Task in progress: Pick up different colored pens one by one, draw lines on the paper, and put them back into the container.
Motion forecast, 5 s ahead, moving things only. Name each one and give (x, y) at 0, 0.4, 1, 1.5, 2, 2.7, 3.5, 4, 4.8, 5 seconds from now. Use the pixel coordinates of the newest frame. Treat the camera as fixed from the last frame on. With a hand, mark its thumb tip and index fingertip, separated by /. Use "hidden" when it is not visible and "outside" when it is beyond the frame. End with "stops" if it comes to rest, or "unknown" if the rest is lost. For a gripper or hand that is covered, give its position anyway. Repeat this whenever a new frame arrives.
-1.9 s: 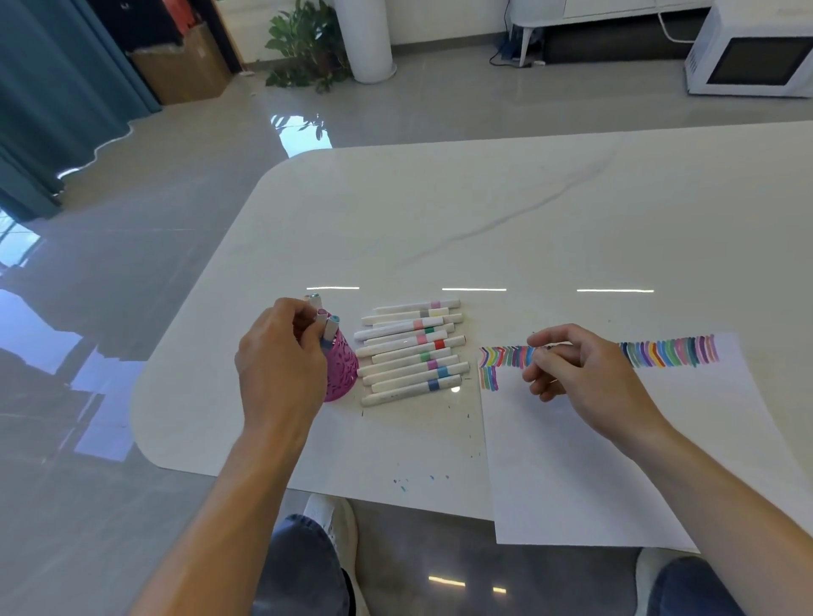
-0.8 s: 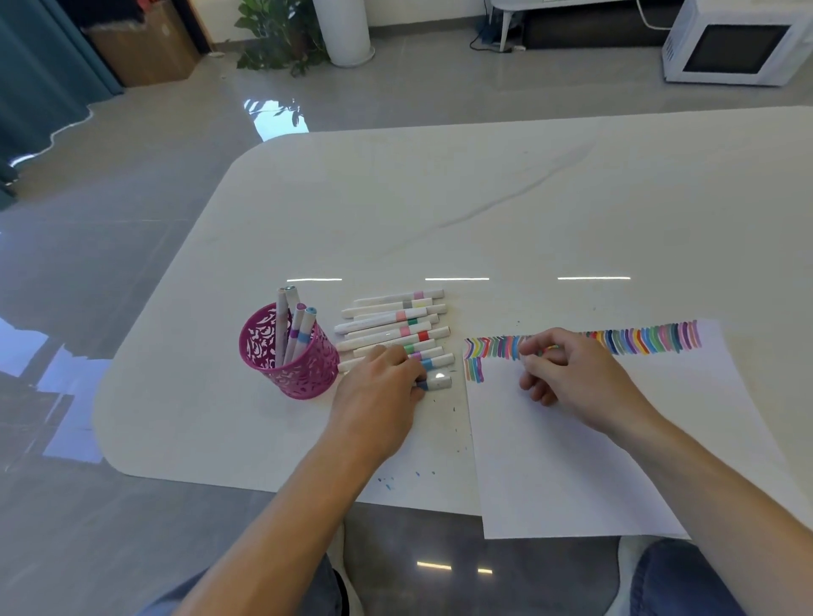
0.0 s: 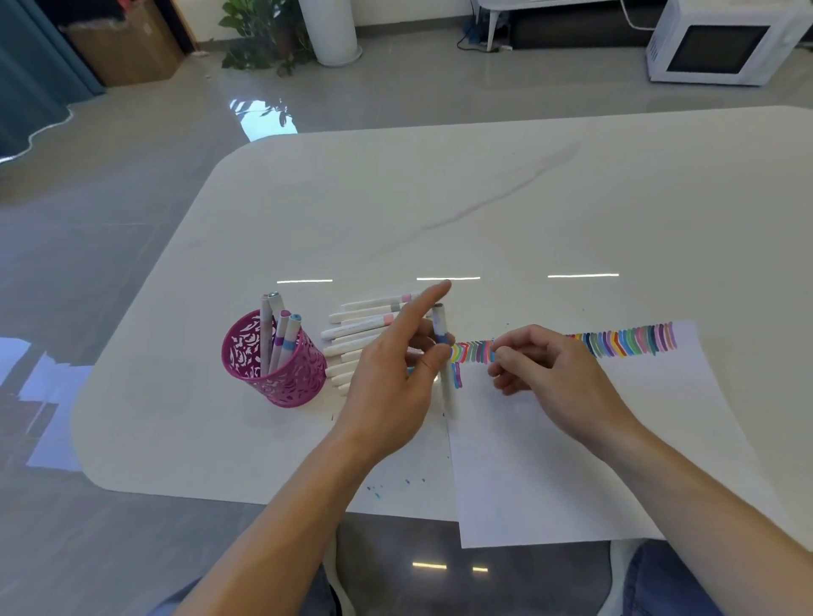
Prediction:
white marker with dark blue band: (443, 356) (493, 361) (502, 384) (523, 374) (523, 365) (523, 362) (509, 373) (511, 374) (518, 374) (539, 352)
left hand: (442, 345)/(453, 288) (461, 348)/(468, 340) (453, 382)/(475, 375) (443, 364)/(461, 357) (446, 370)/(452, 354) (459, 410)/(470, 398) (456, 408)/(467, 395) (459, 407)/(468, 396) (457, 405)/(467, 392) (456, 398)/(464, 384)
right hand: (502, 352)/(493, 353) (477, 367)/(476, 361) (473, 383)/(506, 403) (487, 365)/(539, 396) (502, 358)/(499, 367) (490, 345)/(481, 364) (483, 363)/(498, 370) (483, 368)/(500, 375) (487, 369)/(506, 378) (503, 346)/(516, 352)

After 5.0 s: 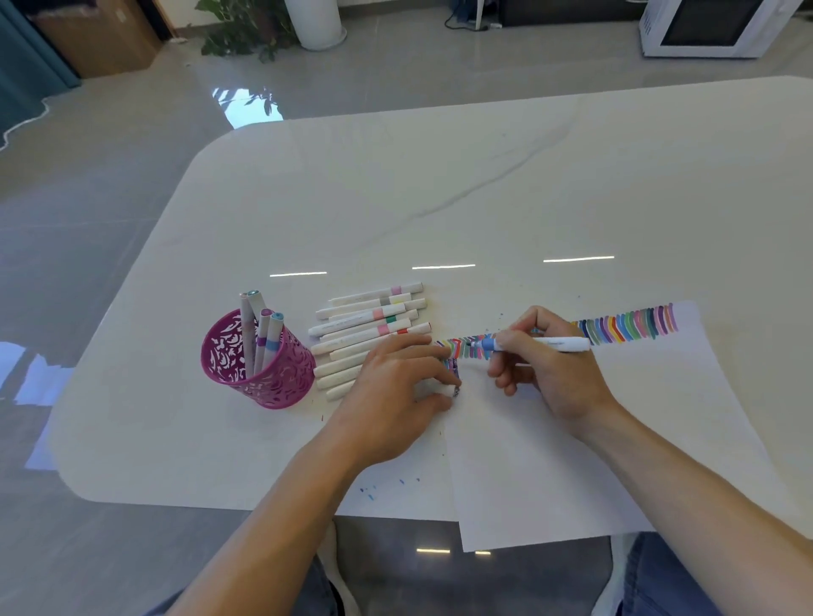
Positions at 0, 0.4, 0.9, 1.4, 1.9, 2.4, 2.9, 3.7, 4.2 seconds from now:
white marker with dark blue band: (533, 344) (536, 307) (526, 316) (498, 324) (489, 330) (372, 328) (245, 313) (274, 333) (270, 340)
white marker with light blue band: (365, 388) (365, 388) (365, 388) (365, 388) (365, 388) (365, 388) (365, 388) (365, 388) (394, 375)
left hand: (450, 394)/(458, 379) (432, 344)/(447, 328) (431, 341)/(438, 328) (439, 343)/(446, 331) (431, 340)/(439, 328) (345, 299)/(348, 284) (266, 288)/(253, 260) (286, 324)/(281, 301) (395, 375)/(399, 361)
right hand: (497, 338)/(510, 345) (511, 312)/(508, 310) (513, 315)/(510, 319) (497, 316)/(489, 327) (492, 327)/(480, 329) (479, 338)/(486, 331) (477, 352)/(486, 328) (480, 354)/(486, 332) (488, 359)/(494, 345)

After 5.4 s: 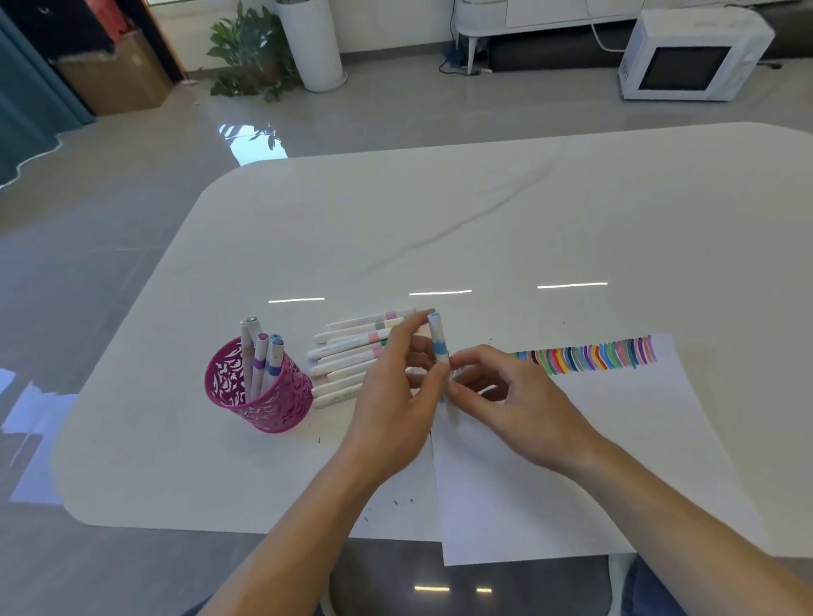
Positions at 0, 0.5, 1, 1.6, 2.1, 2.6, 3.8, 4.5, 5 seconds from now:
white marker with light blue band: (442, 358) (491, 376) (493, 400) (509, 397) (507, 359) (507, 376) (495, 389) (502, 390) (515, 361)
left hand: (443, 363)/(439, 314) (451, 368)/(462, 365) (459, 392)/(470, 387) (434, 382)/(450, 376) (443, 419)/(455, 404) (452, 432)/(458, 417) (453, 426)/(459, 412) (452, 427)/(458, 413) (449, 418)/(456, 402)
right hand: (445, 382)/(440, 371) (496, 388)/(487, 384) (463, 403)/(482, 411) (472, 389)/(513, 412) (505, 356)/(481, 340) (480, 362)/(469, 371) (469, 385)/(495, 388) (475, 392)/(497, 395) (485, 358)/(494, 359)

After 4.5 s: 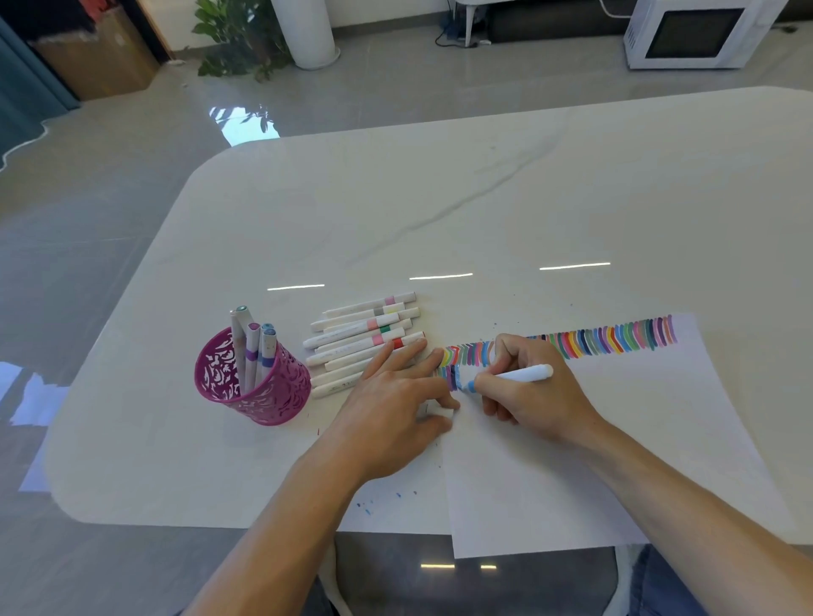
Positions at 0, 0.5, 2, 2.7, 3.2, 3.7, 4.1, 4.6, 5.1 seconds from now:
white marker with light blue band: (508, 377) (522, 346) (500, 344) (423, 343) (219, 340) (253, 346) (250, 353) (255, 359) (255, 359)
white marker with pink-purple band: (346, 382) (346, 382) (346, 382) (346, 382) (346, 382) (346, 382) (346, 382) (369, 379) (385, 385)
left hand: (456, 416)/(462, 402) (453, 407)/(459, 391) (437, 365)/(458, 357) (374, 345)/(383, 330) (185, 307)/(195, 277) (253, 345)/(250, 328) (261, 342)/(251, 312) (373, 376)/(380, 362) (388, 375)/(387, 371)
right hand: (479, 380)/(502, 383) (490, 344)/(499, 345) (487, 338)/(475, 348) (490, 335)/(485, 339) (495, 357)/(491, 344) (494, 359)/(488, 350) (497, 365)/(492, 358) (505, 365)/(502, 359) (500, 383)/(497, 376)

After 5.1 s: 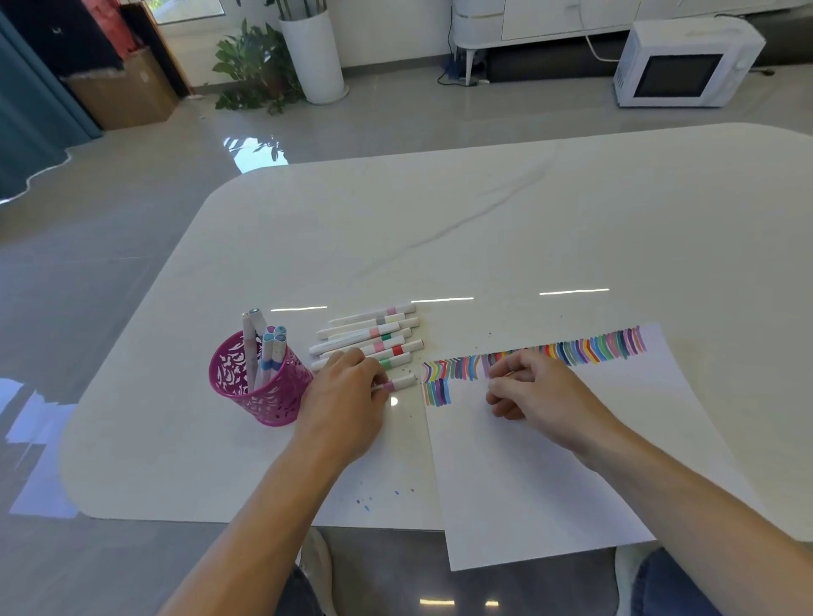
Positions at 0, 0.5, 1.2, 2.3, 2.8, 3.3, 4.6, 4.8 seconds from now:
white marker with pink-purple band: (385, 386) (394, 359) (469, 389) (485, 366) (473, 371) (477, 383) stops
left hand: (389, 378)/(388, 375) (398, 355)/(404, 335) (447, 382)/(451, 384) (426, 400)/(432, 382) (438, 431)/(450, 413) (437, 429)/(449, 409) stops
right hand: (493, 386)/(490, 379) (480, 376)/(477, 377) (451, 393)/(459, 399) (479, 357)/(468, 359) (455, 374)/(454, 370) (450, 377)/(467, 380) (447, 390)/(470, 394) (449, 388)/(471, 394)

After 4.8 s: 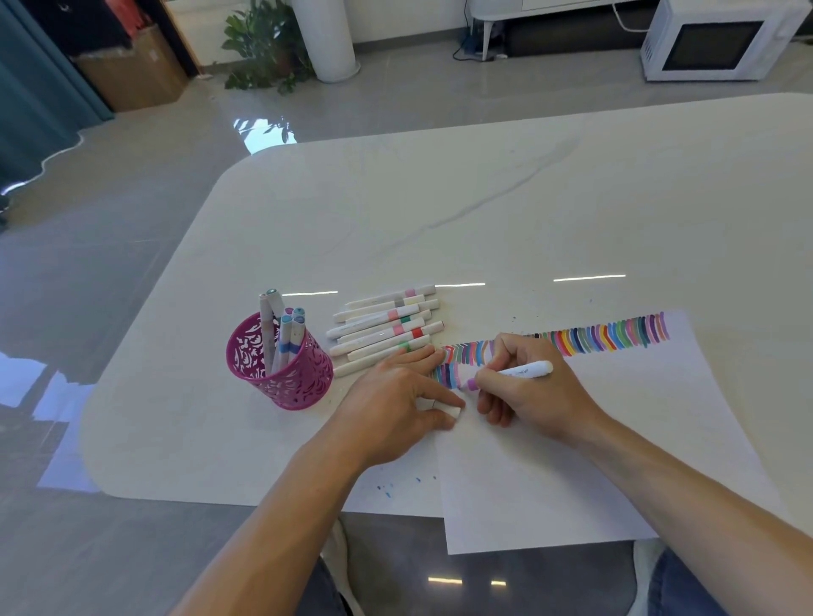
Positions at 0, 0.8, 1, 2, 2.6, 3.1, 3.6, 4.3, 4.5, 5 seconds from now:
white marker with pink-purple band: (508, 375) (540, 310) (528, 316) (502, 320) (375, 311) (248, 314) (282, 339) stops
white marker with light green band: (382, 356) (382, 356) (382, 356) (382, 356) (382, 356) (382, 356) (382, 356) (382, 356) (394, 355) (399, 363)
left hand: (458, 416)/(470, 393) (441, 347)/(455, 349) (446, 348)/(462, 344) (442, 338)/(460, 328) (345, 278)/(350, 267) (239, 294)/(251, 273) (286, 327)/(285, 316) (393, 367)/(397, 338) (387, 367)/(392, 342) (394, 355)/(392, 353)
right hand: (473, 374)/(496, 380) (530, 302)/(520, 315) (518, 305)/(511, 323) (505, 314)/(489, 319) (497, 344)/(496, 333) (488, 364)/(489, 359) (494, 370)/(492, 361) (510, 373)/(500, 364) stops

